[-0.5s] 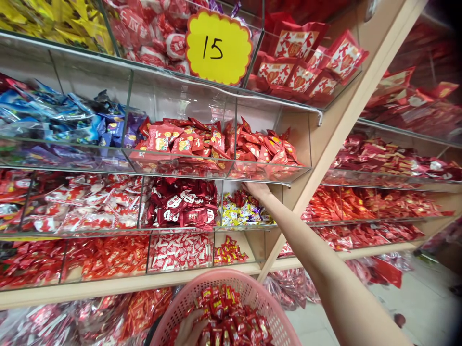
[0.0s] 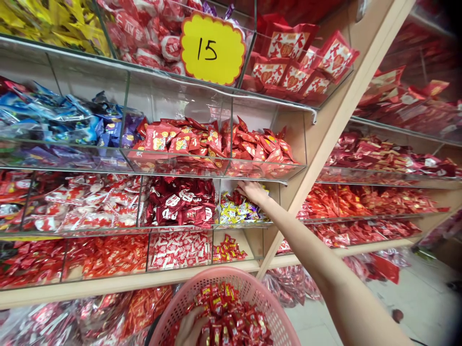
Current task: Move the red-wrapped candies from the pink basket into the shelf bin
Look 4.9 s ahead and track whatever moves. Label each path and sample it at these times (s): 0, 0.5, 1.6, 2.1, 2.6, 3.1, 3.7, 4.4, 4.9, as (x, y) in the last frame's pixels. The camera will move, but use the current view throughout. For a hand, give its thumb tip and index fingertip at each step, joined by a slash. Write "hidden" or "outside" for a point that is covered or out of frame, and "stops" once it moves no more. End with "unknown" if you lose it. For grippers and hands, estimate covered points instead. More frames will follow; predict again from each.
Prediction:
small red-wrapped candy: hidden (237, 200) (233, 287) (234, 297) (268, 309) (279, 306) hidden hidden hidden
right hand: (239, 188)/(240, 184) (237, 195)/(237, 192) (242, 280)/(236, 279) (245, 290)/(240, 295) (277, 310)/(278, 315) (279, 311)/(278, 308) (272, 315)/(263, 317) (232, 329)/(223, 316) (258, 301)/(256, 297)

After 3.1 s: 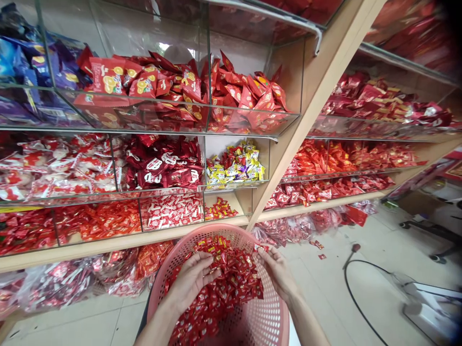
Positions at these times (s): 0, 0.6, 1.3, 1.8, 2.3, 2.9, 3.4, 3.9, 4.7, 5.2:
left hand: (213, 259)/(210, 257) (211, 261)/(208, 258) (217, 257)/(217, 259) (180, 253)/(175, 249) (190, 274)/(193, 269) (190, 272)/(195, 273) (191, 265)/(194, 267) (186, 266)/(189, 268) unknown
right hand: (261, 251)/(260, 249) (256, 255)/(249, 257) (219, 266)/(212, 259) (243, 246)/(242, 243) (254, 253)/(257, 253) (245, 257)/(247, 256) (245, 204)/(244, 202) (214, 160)/(216, 159) (208, 162)/(210, 157) (207, 163)/(210, 157)

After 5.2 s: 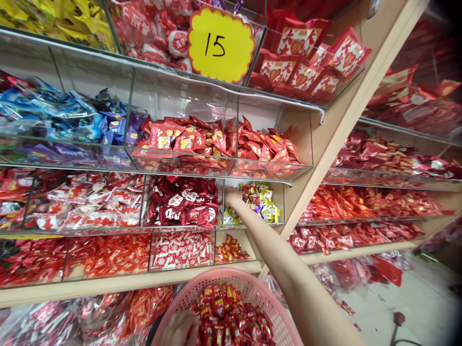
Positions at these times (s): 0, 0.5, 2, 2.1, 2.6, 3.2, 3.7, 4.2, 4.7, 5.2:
small red-wrapped candy: hidden (236, 220) (222, 318) (221, 314) (228, 301) (222, 302) (214, 302) (212, 303) (215, 296) hidden
small red-wrapped candy: hidden hidden (258, 192) (259, 200) (226, 284) (233, 301) (231, 299) (228, 298) (226, 296) hidden
small red-wrapped candy: hidden hidden hidden hidden hidden hidden hidden (239, 197) (239, 233) (220, 293)
right hand: (223, 199)/(226, 193) (236, 219)/(235, 226) (257, 190)/(259, 188) (259, 198)/(259, 194) (234, 283)/(224, 274) (241, 218)/(235, 217) (238, 196)/(238, 195) (240, 190)/(239, 191) (243, 224)/(241, 226) (228, 289)/(226, 294)

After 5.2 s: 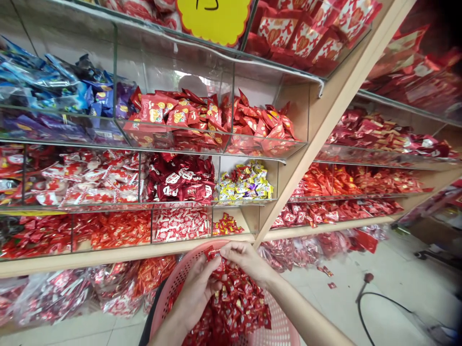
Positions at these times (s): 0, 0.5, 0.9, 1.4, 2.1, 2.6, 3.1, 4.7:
small red-wrapped candy: (215, 256) (226, 277) (240, 306) hidden hidden hidden hidden hidden
left hand: (222, 260)/(220, 254) (239, 281)/(229, 268) (255, 315)/(248, 308) (243, 328)/(234, 326) (250, 344)/(239, 340) (250, 341)/(240, 337) (245, 332)/(238, 328) (207, 285)/(201, 279)
right hand: (222, 251)/(220, 256) (237, 274)/(236, 271) (251, 304)/(249, 304) (256, 316)/(257, 293) (268, 281)/(260, 278) (274, 288)/(262, 279) (275, 301)/(262, 277) (255, 283)/(256, 274)

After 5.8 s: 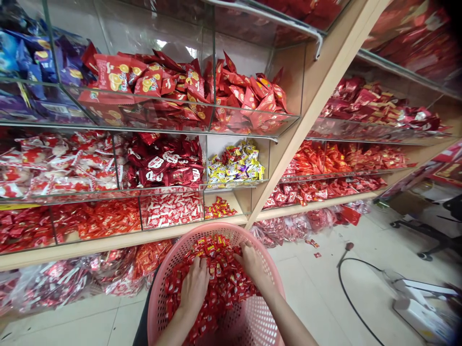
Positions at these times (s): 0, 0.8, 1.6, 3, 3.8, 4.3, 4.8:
pink plastic basket: (215, 299) (215, 299) (207, 309) (190, 297) (185, 279) (181, 266) (181, 266)
left hand: (204, 268)/(207, 261) (207, 273)/(212, 265) (219, 288)/(229, 288) (180, 268)/(198, 263) (181, 219)/(204, 209) (142, 168)/(165, 160) (140, 171)/(150, 152)
right hand: (239, 255)/(239, 246) (255, 276)/(252, 269) (263, 290)/(258, 281) (246, 284)/(242, 277) unknown

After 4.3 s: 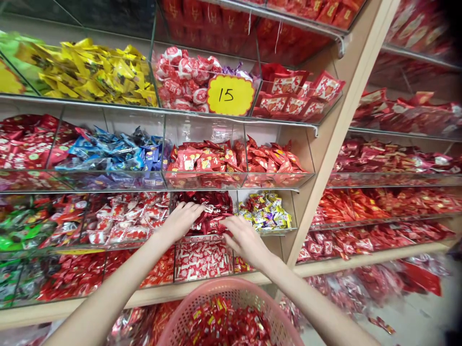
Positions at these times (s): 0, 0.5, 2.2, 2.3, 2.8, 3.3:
pink plastic basket: (228, 327) (228, 327) (228, 327) (228, 327) outside outside
handful of dark red candy packets: (207, 217) (202, 217) outside outside outside outside
right hand: (227, 236)/(219, 226) (214, 230)/(208, 218) outside/(262, 345) outside outside outside

